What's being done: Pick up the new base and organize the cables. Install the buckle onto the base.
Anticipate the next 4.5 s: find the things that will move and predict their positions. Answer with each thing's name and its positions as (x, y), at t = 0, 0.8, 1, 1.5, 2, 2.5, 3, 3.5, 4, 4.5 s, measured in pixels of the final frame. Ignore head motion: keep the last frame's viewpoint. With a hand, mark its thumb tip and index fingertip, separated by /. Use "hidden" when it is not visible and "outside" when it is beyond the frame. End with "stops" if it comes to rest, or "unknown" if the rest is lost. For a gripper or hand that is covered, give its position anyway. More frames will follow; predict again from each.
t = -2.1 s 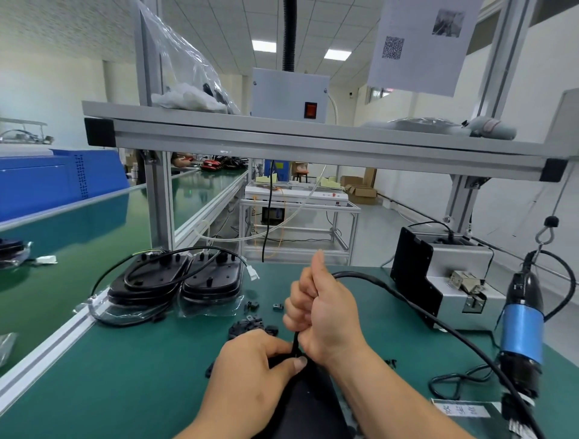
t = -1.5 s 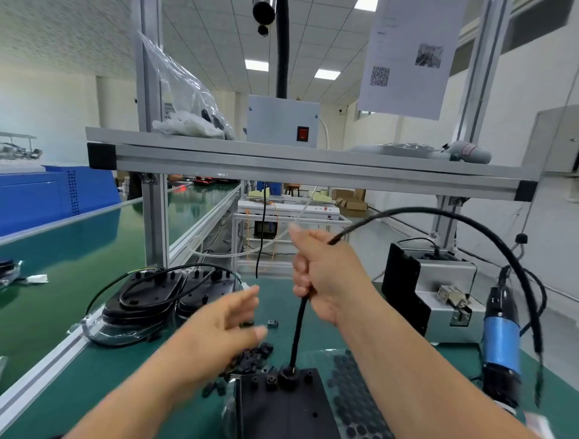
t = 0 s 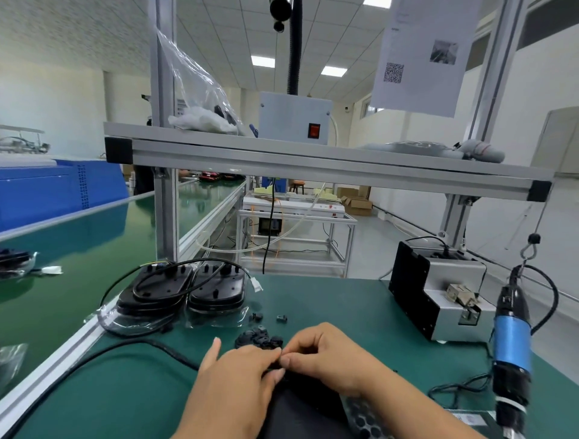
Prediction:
black power cable: (136, 341) (123, 344) (124, 340) (142, 338) (136, 341) (136, 345) (129, 349) (131, 349) (133, 349) (145, 351)
small black plastic buckle: (281, 319) (278, 320) (281, 303) (302, 346) (293, 370) (293, 341) (276, 355) (278, 358) (277, 366) (283, 377)
left hand: (286, 353)/(293, 328) (283, 374)/(294, 352) (283, 366)/(290, 344) (283, 369)/(287, 370) (276, 371)/(281, 379) (280, 365)/(290, 342) (276, 373)/(277, 375) (276, 372)/(278, 371) (274, 366)/(273, 363) (286, 390)/(288, 365)
right hand: (277, 362)/(279, 370) (276, 314)/(281, 317) (279, 300)/(281, 305) (299, 343)/(301, 346) (291, 373)/(301, 372) (294, 339)/(295, 337) (273, 349)/(278, 350) (275, 349)/(277, 354) (275, 359)/(278, 366) (335, 291)/(338, 299)

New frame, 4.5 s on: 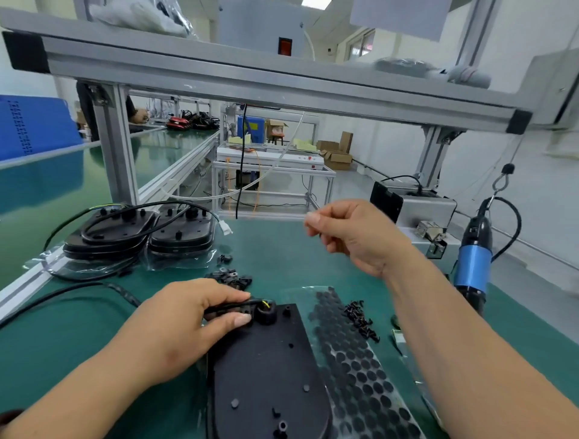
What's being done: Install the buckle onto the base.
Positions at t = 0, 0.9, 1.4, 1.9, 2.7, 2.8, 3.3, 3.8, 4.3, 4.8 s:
black power cable: (81, 285) (77, 287) (68, 293) (60, 296) (64, 295) (65, 292) (61, 295) (62, 295) (58, 301) (46, 305)
small black plastic buckle: (246, 307) (249, 308) (245, 302) (248, 302) (243, 303) (244, 304) (243, 308) (239, 304) (242, 301) (233, 313)
small black screw: hidden (362, 300) (249, 292) (249, 295) (246, 299) (245, 301) (246, 307) (242, 303) (248, 298) (238, 310)
left hand: (249, 319)/(253, 296) (246, 320)/(257, 290) (250, 308)/(256, 288) (249, 305)/(261, 283) (245, 307)/(239, 302) (246, 310)/(239, 302) (247, 315)/(243, 304) (241, 307)/(243, 304) (241, 301)/(245, 297) (234, 316)/(243, 311)
right hand: (304, 223)/(307, 231) (369, 294)/(372, 301) (251, 289)/(248, 295) (248, 292)/(248, 297) (252, 297)/(252, 304) (252, 301)/(250, 307) (251, 307)/(251, 307) (246, 302)/(246, 306) (251, 298)/(251, 303) (242, 313)/(245, 318)

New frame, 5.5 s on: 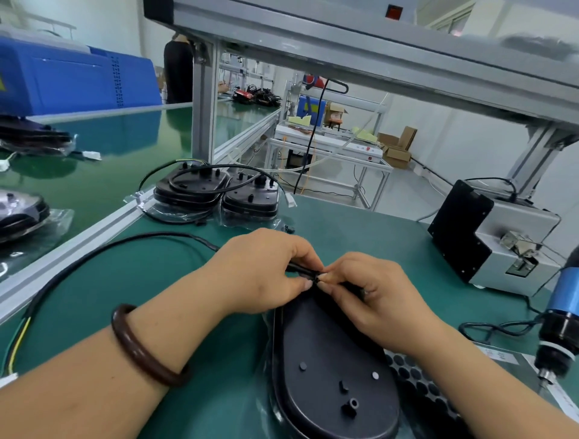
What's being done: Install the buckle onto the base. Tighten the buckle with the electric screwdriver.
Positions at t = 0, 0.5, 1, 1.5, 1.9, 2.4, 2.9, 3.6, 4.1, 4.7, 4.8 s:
black power cable: (145, 235) (141, 238) (144, 237) (150, 237) (150, 239) (144, 239) (146, 234) (169, 228) (178, 230) (191, 233) (184, 233)
small black plastic buckle: (312, 277) (310, 276) (306, 277) (314, 276) (311, 274) (307, 276) (308, 276) (321, 280) stops
left hand: (314, 282)/(328, 269) (307, 274)/(320, 275) (301, 280)/(321, 276) (306, 279)/(321, 271) (307, 267)/(319, 269) (300, 270)/(316, 272) (298, 274)/(326, 269) (329, 286)/(326, 273) (332, 287)/(330, 275) stops
right hand: (324, 282)/(324, 285) (323, 279)/(320, 282) (324, 285)/(323, 289) (324, 272)/(326, 280) (319, 272)/(321, 280) (320, 280)/(328, 288) (325, 286)/(327, 290) (460, 181)/(457, 172) outside (545, 273)/(546, 289) (545, 270)/(551, 287)

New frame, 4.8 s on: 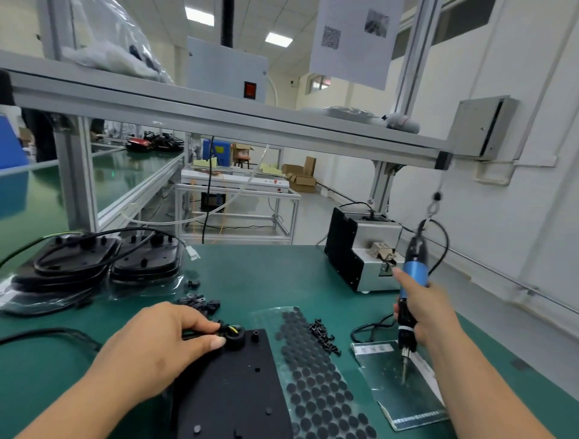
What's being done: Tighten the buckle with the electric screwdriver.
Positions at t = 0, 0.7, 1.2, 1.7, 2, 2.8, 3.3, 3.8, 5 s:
black power cable: (43, 332) (8, 339) (8, 340) (12, 338) (10, 339) (13, 339) stops
blue and black electric screwdriver: (413, 281) (266, 220) (242, 226) (228, 225) (221, 225) (192, 229) (196, 227) (184, 237) (172, 242)
left hand: (228, 340)/(227, 326) (227, 339)/(220, 328) (226, 338)/(219, 317) (227, 338)/(218, 320) (227, 336)/(220, 318) (225, 342)/(218, 322) (223, 344)/(222, 323) stops
right hand: (393, 270)/(402, 281) (239, 226)/(257, 212) (225, 229)/(243, 218) (215, 225)/(234, 212) (212, 225)/(227, 209) (193, 230)/(210, 210) (191, 231)/(205, 202) (195, 234)/(199, 210) (193, 236)/(193, 200)

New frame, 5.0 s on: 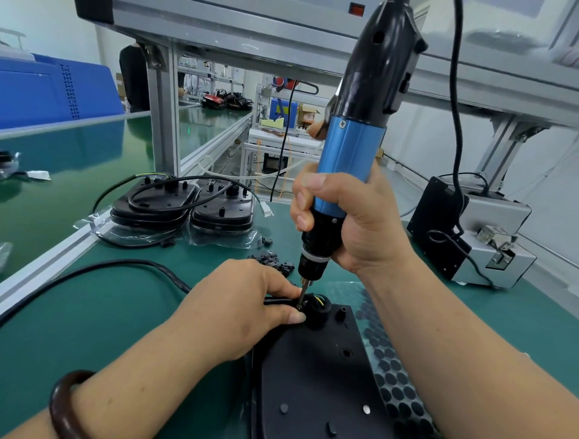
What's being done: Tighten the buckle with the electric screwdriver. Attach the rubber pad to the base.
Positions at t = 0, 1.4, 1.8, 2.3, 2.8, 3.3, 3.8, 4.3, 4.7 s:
blue and black electric screwdriver: (348, 158) (529, 258) (539, 262) (532, 255) outside stops
clear sheet of black rubber pads: (387, 367) (387, 367) (387, 367) (387, 367) (387, 367) (387, 367) (393, 360) (405, 343) (407, 344)
left hand: (307, 315)/(310, 286) (307, 318)/(316, 293) (316, 315)/(321, 282) (318, 301)/(314, 274) (318, 274)/(319, 266) (350, 276)/(355, 286) (374, 287)/(364, 289) (385, 271)/(395, 269) (395, 265)/(400, 268)
right hand: (301, 181)/(296, 138) (483, 239)/(482, 235) (506, 231)/(493, 252) (479, 238)/(510, 242) (354, 301)/(392, 313) (356, 315)/(375, 298) (356, 310)/(380, 265) (400, 268)/(388, 262) (401, 265)/(391, 270)

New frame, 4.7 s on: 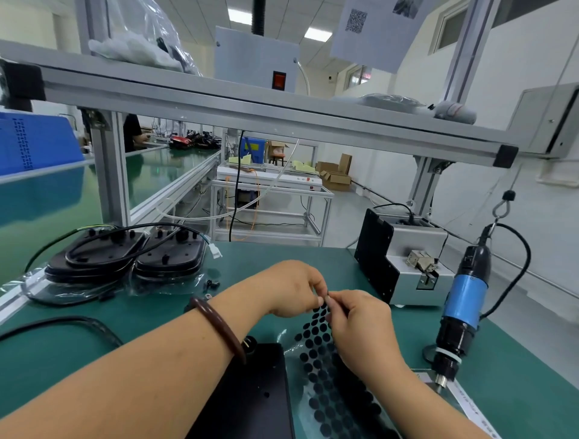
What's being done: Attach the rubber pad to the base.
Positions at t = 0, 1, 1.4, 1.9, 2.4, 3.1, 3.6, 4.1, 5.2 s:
clear sheet of black rubber pads: (330, 376) (330, 375) (331, 375) (334, 387) outside stops
round black rubber pad: hidden hidden (330, 285) (334, 293) (321, 281) (273, 372) (267, 383) (264, 387) (268, 362)
left hand: (323, 298)/(327, 300) (311, 273)/(322, 251) (313, 296)/(320, 256) (325, 289)/(329, 258) (290, 296)/(304, 269) (217, 314)/(242, 294) (228, 353)/(238, 335) (228, 359)/(237, 358) unknown
right hand: (329, 297)/(321, 302) (340, 291)/(332, 299) (340, 288)/(330, 293) (336, 289)/(327, 297) (324, 279)/(313, 289) (269, 371)/(281, 386) (264, 384)/(272, 393) (258, 390)/(269, 395) (264, 351)/(267, 400)

